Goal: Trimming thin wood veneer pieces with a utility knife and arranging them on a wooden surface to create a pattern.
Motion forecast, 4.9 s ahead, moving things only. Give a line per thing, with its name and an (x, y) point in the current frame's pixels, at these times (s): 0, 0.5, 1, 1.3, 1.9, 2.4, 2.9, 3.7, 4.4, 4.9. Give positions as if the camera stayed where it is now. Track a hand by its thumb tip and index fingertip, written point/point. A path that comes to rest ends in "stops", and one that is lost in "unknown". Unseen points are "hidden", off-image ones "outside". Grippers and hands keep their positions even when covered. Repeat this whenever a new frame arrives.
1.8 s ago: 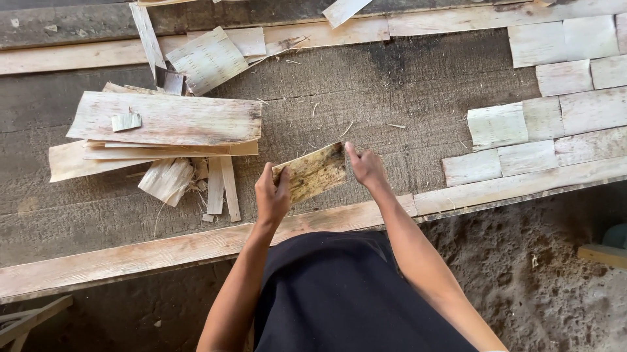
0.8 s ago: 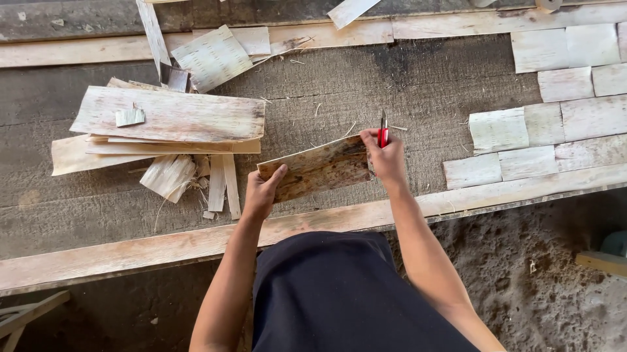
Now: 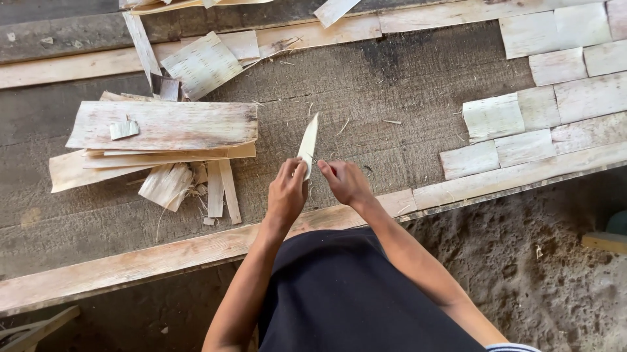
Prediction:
mottled rectangular wood veneer piece: (308, 149) (302, 164) (301, 162) (297, 157) (303, 150) (306, 151) (301, 156) (300, 158) (300, 162) (303, 165)
left hand: (302, 175)/(306, 169) (310, 182)/(307, 182) (318, 185)/(317, 188) (314, 180)/(312, 182) (309, 163)/(305, 166) (313, 163)/(309, 166) (305, 178)/(305, 173) (304, 182)/(306, 171) (306, 185)/(307, 174) (312, 184)/(313, 178)
right hand: (317, 164)/(335, 183) (322, 178)/(335, 200) (321, 171)/(337, 193) (315, 164)/(329, 186) (316, 165)/(327, 188) (316, 163)/(327, 189) (310, 165)/(326, 188) (310, 164)/(328, 185) (311, 164)/(327, 185) (318, 165)/(332, 185)

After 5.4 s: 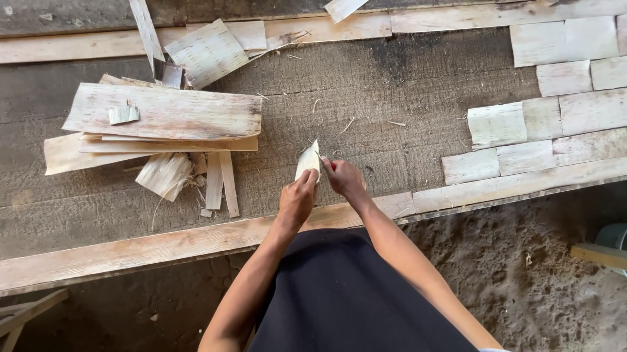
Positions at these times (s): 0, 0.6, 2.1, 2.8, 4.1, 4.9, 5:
mottled rectangular wood veneer piece: (309, 162) (311, 166) (313, 165) (311, 163) (308, 178) (334, 201) (332, 193)
red utility knife: (323, 160) (335, 164) (331, 158) (330, 153) (365, 161) (384, 154) (387, 153)
left hand: (316, 183)/(318, 175) (318, 188)/(320, 180) (322, 185)/(323, 177) (321, 183)/(322, 176) (271, 161)/(274, 173) (317, 186)/(340, 183) (312, 184)/(343, 176)
right hand: (321, 161)/(332, 181) (327, 161)/(336, 181) (328, 161)/(340, 184) (326, 154)/(337, 174) (351, 148)/(354, 155) (366, 150)/(365, 153) (366, 145)/(366, 149)

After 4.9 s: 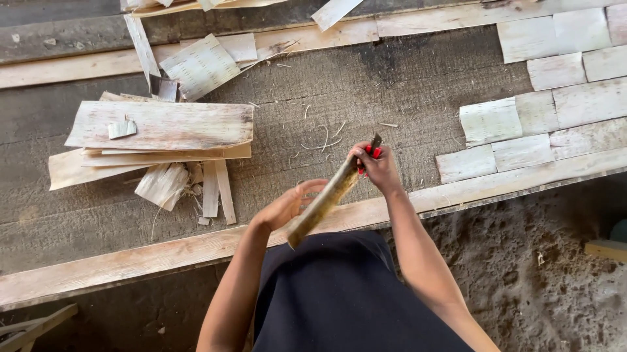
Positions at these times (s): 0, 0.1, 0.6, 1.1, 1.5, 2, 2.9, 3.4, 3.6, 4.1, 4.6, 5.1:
mottled rectangular wood veneer piece: (323, 202) (321, 195) (341, 176) (325, 170) (326, 168) (324, 164) stops
red utility knife: (370, 154) (373, 153) (394, 141) hidden hidden hidden hidden hidden hidden hidden hidden hidden
left hand: (301, 187)/(328, 184) (296, 185)/(328, 177) (321, 178)/(321, 165) (332, 192)/(333, 179) (330, 192)/(335, 175) (333, 185)/(334, 170) (334, 178)/(336, 165) stops
right hand: (352, 150)/(352, 153) (352, 145)/(352, 149) (368, 148)/(376, 144) (352, 166)/(359, 186) (343, 171)/(354, 190) (340, 165)/(353, 185) (338, 156)/(350, 176) (335, 153)/(347, 174) (335, 151)/(348, 171) (343, 159)/(352, 180) (338, 156)/(352, 176) (334, 154)/(346, 174)

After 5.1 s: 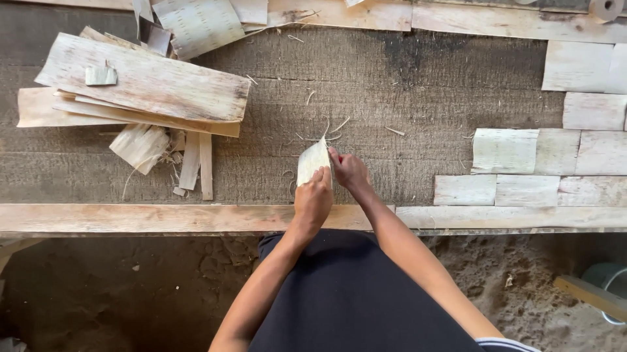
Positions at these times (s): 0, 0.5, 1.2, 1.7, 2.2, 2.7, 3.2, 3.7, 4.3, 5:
mottled rectangular wood veneer piece: (313, 163) (314, 164) (324, 184) (327, 193) (331, 130) (320, 119) (318, 113) (329, 134) (331, 144) (333, 144)
red utility knife: hidden hidden (381, 161) (400, 170) (394, 176) (379, 184) (375, 185) (360, 178) (362, 173) hidden
left hand: (320, 183)/(326, 167) (323, 183)/(328, 169) (305, 174)/(301, 170) (305, 182)/(297, 177) (315, 167)/(289, 156) (334, 173)/(327, 170) (342, 169)/(340, 171) (352, 170)/(353, 178) (357, 174)/(359, 180) (358, 175)/(360, 183)
right hand: (329, 153)/(338, 175) (328, 146)/(340, 169) (364, 140)/(357, 151) (378, 165)/(378, 167) (369, 173)/(374, 164) (353, 179)/(359, 178) (385, 169)/(359, 189) (364, 177)/(368, 193) (365, 169)/(372, 188) (364, 155)/(368, 176)

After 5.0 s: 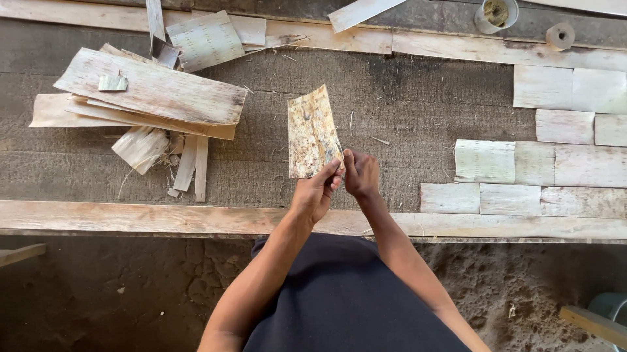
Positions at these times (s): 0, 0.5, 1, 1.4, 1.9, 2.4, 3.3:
mottled rectangular wood veneer piece: (315, 133) (317, 134) (292, 126) (304, 109) (316, 168) (316, 171) (322, 182)
red utility knife: hidden hidden (343, 178) (359, 172) (355, 170) (355, 165) (352, 149)
left hand: (337, 162)/(340, 170) (341, 163)/(345, 170) (324, 154)/(327, 157) (319, 158)/(317, 170) (263, 146)/(289, 141) (327, 174)/(310, 146) (325, 176)/(316, 149)
right hand: (345, 149)/(350, 171) (348, 138)/(346, 164) (345, 158)/(343, 177) (364, 145)/(339, 164) (331, 169)/(334, 163) (360, 150)/(341, 173) (355, 153)/(359, 170)

